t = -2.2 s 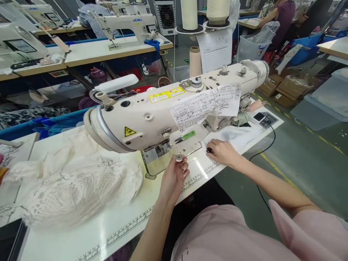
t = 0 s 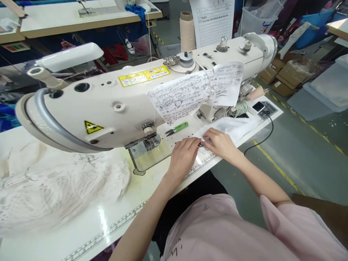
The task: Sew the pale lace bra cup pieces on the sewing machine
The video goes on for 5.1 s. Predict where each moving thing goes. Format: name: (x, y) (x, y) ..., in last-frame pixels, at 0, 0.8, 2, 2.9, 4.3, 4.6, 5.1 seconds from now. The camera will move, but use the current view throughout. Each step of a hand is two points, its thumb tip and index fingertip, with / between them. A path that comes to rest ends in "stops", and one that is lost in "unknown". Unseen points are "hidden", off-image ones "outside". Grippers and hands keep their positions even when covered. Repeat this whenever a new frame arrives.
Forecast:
metal bobbin case: (201, 144) hidden (172, 195) hidden (177, 190) (177, 191) (185, 199)
left hand: (198, 148)/(201, 142) (177, 198)/(180, 190) (167, 199)/(167, 193) (180, 204)/(186, 194) (177, 196)/(175, 187) (178, 196)/(175, 189) (187, 205)/(183, 192)
right hand: (203, 142)/(204, 139) (206, 147)/(202, 145) (176, 196)/(182, 201) (179, 184)/(185, 189) (176, 191)/(182, 196) (178, 188)/(183, 194) (180, 178)/(184, 184)

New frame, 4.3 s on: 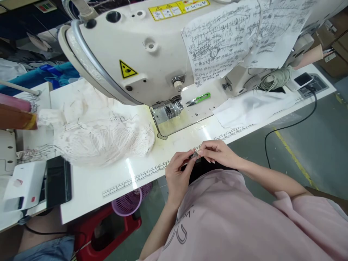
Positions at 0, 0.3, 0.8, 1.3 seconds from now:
metal bobbin case: (195, 154) (195, 155) (203, 163) (206, 165)
left hand: (196, 158)/(194, 150) (197, 159)/(194, 152) (205, 167)/(202, 156) (206, 168)/(207, 160)
right hand: (197, 153)/(200, 159) (198, 151)/(202, 158) (200, 143)/(203, 150) (203, 140)/(206, 146)

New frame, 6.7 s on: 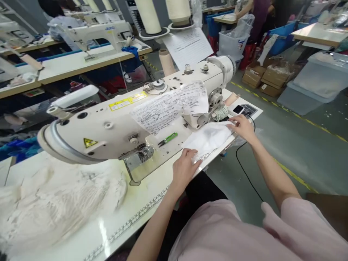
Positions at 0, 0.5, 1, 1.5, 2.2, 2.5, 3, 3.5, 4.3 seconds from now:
white cloth: (209, 138) (220, 133) stops
left hand: (199, 159)/(197, 153) (198, 148)/(203, 151) (173, 163)/(176, 159) (137, 167)/(142, 166) (137, 168)/(139, 168) (136, 165)/(138, 168) (142, 167)/(144, 171) (151, 170)/(150, 176) (152, 170)/(150, 177)
right hand: (230, 124)/(230, 121) (237, 118)/(238, 116) (246, 119)/(246, 112) (169, 169)/(168, 167) (147, 159)/(146, 158) (145, 163)/(141, 163) (149, 147)/(152, 148) (150, 147)/(152, 149) (150, 150)/(152, 151)

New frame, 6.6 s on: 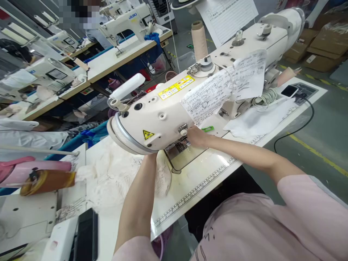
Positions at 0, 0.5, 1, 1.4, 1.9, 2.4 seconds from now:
pale lace bra cup piece: (162, 178) (162, 178) (169, 172) (178, 174) (175, 175) (174, 176)

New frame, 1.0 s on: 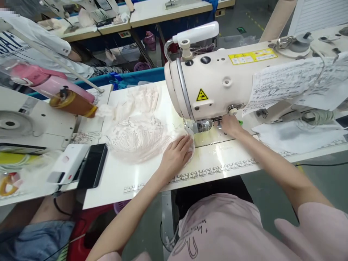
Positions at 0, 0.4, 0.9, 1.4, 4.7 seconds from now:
pale lace bra cup piece: (179, 145) (187, 150) (184, 149) (184, 150) (190, 150)
left hand: (191, 151)/(193, 139) (198, 137)/(198, 127) (197, 137)/(199, 128) (197, 137)/(200, 128) (189, 132)/(188, 127)
right hand: (214, 119)/(217, 125) (211, 122)/(213, 128) (211, 122)/(208, 127) (210, 122)/(207, 128) (214, 124)/(216, 128)

